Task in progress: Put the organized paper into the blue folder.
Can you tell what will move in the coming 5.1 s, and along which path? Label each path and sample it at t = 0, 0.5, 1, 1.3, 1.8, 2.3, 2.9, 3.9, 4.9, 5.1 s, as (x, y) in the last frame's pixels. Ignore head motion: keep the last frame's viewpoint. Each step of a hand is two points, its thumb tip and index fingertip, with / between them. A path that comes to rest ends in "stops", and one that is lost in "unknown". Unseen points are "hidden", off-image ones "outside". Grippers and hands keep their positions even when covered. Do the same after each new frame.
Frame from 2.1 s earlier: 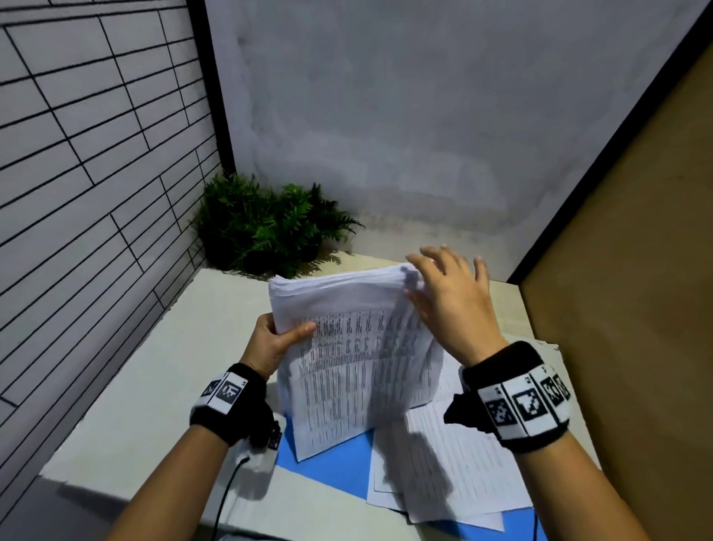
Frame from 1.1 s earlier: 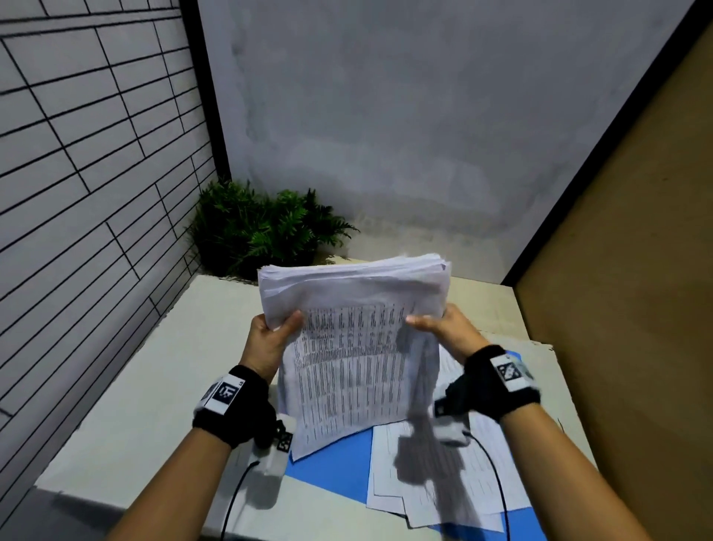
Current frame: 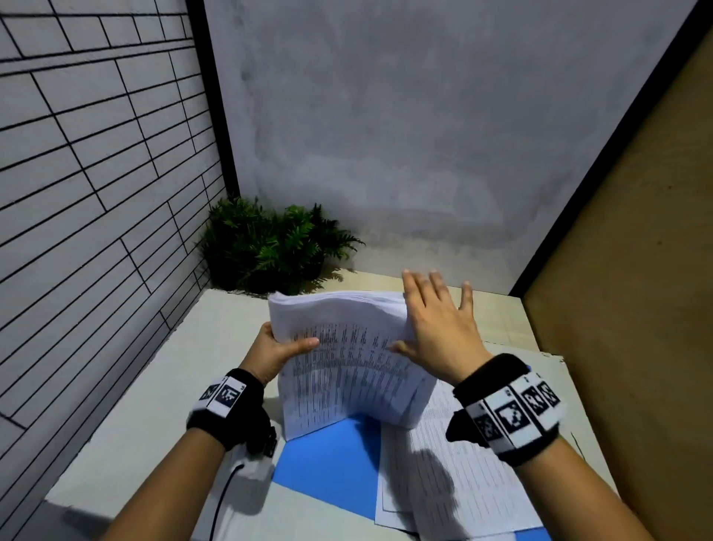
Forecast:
thick stack of printed paper: (350, 359) (347, 352) (347, 341) (338, 353) (323, 357) (307, 353) (291, 358) (367, 356) (354, 364) (348, 376)
loose pile of printed sheets: (451, 474) (451, 474) (451, 474) (451, 474) (451, 474) (451, 474) (406, 393) (420, 304) hidden hidden
left hand: (321, 347)/(314, 320) (318, 333)/(312, 327) (299, 341)/(295, 314) (298, 350)/(295, 321) (281, 354)/(279, 328) (273, 358)/(267, 362) (260, 355)/(251, 372) (322, 319)/(322, 336) (325, 361)/(317, 335) (326, 366)/(317, 334)
right hand: (384, 328)/(410, 253) (386, 313)/(410, 258) (415, 325)/(420, 297) (385, 319)/(391, 304) (388, 319)/(390, 305) (408, 382)/(419, 365) (423, 422)/(464, 417) (413, 346)/(415, 324) (374, 280)/(422, 217) (313, 337)/(309, 261)

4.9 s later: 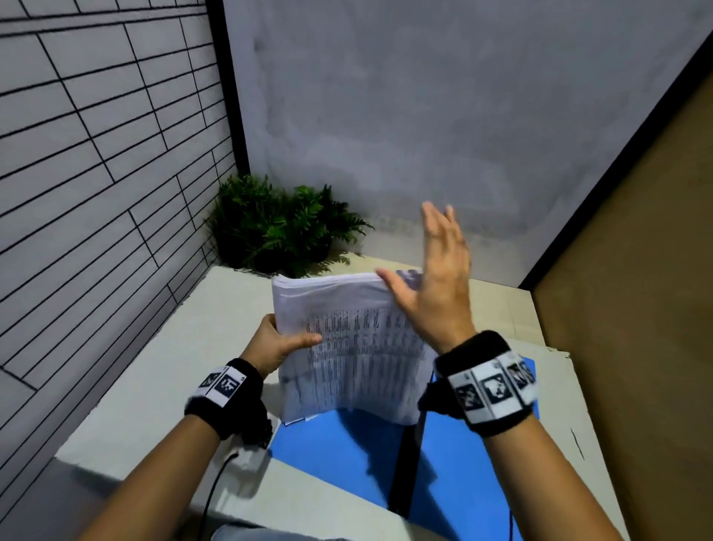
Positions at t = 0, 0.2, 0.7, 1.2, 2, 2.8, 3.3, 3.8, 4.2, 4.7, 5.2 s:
thick stack of printed paper: (353, 348) (346, 359) (359, 349) (354, 327) (347, 326) (353, 345) (354, 343) (355, 344) (351, 346) (352, 355) (357, 346)
left hand: (323, 343)/(317, 316) (325, 348)/(318, 316) (315, 317)/(315, 318) (325, 339)/(310, 321) (305, 333)/(304, 307) (273, 378)/(277, 373) (289, 386)/(290, 368) (296, 376)/(294, 373) (288, 368)/(274, 345) (307, 325)/(311, 287) (318, 310)/(323, 287)
right hand: (377, 264)/(430, 201) (312, 318)/(311, 241) (409, 292)/(430, 299) (397, 333)/(400, 325) (381, 336)/(393, 323) (387, 342)/(393, 326) (390, 342)/(393, 325) (383, 349)/(396, 332) (384, 353)/(393, 336) (414, 322)/(410, 298) (411, 316)/(413, 305)

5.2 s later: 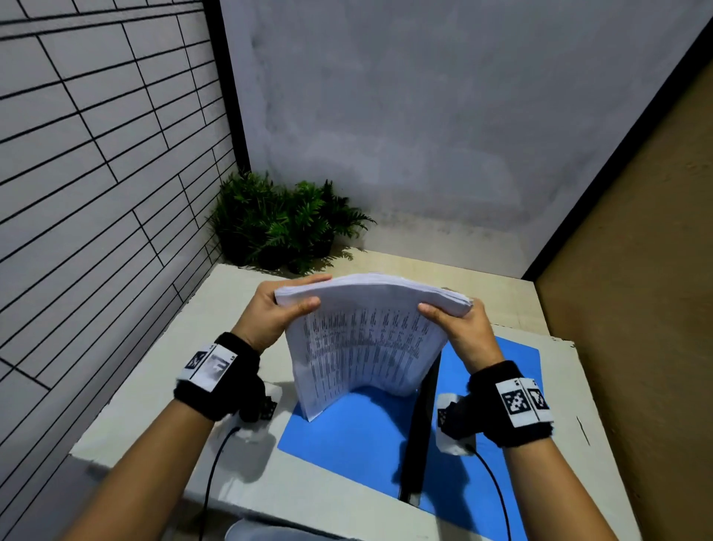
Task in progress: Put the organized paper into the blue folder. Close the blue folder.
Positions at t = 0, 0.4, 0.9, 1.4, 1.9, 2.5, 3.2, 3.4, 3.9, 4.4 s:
thick stack of printed paper: (364, 338) (369, 330) (355, 348) (350, 349) (357, 338) (362, 341) (355, 335) (358, 330) (492, 400) (505, 425)
blue folder with black spine: (421, 411) (421, 411) (421, 411) (421, 411) (421, 411) (421, 411) (421, 411) (421, 411) (406, 395) (433, 400)
left hand: (325, 303)/(330, 281) (321, 298)/(328, 286) (327, 312)/(329, 291) (325, 316)/(321, 291) (328, 309)/(327, 294) (318, 330)/(324, 298) (323, 359)/(321, 345) (321, 351)/(317, 356) (338, 392)/(314, 378) (324, 372)/(318, 357)
right hand: (417, 308)/(419, 297) (427, 296)/(428, 286) (332, 305)/(351, 228) (332, 307)/(326, 234) (414, 291)/(424, 282) (422, 325)/(416, 320) (393, 362)/(394, 348) (402, 354)/(404, 342) (529, 428)/(533, 416) (550, 446)/(549, 435)

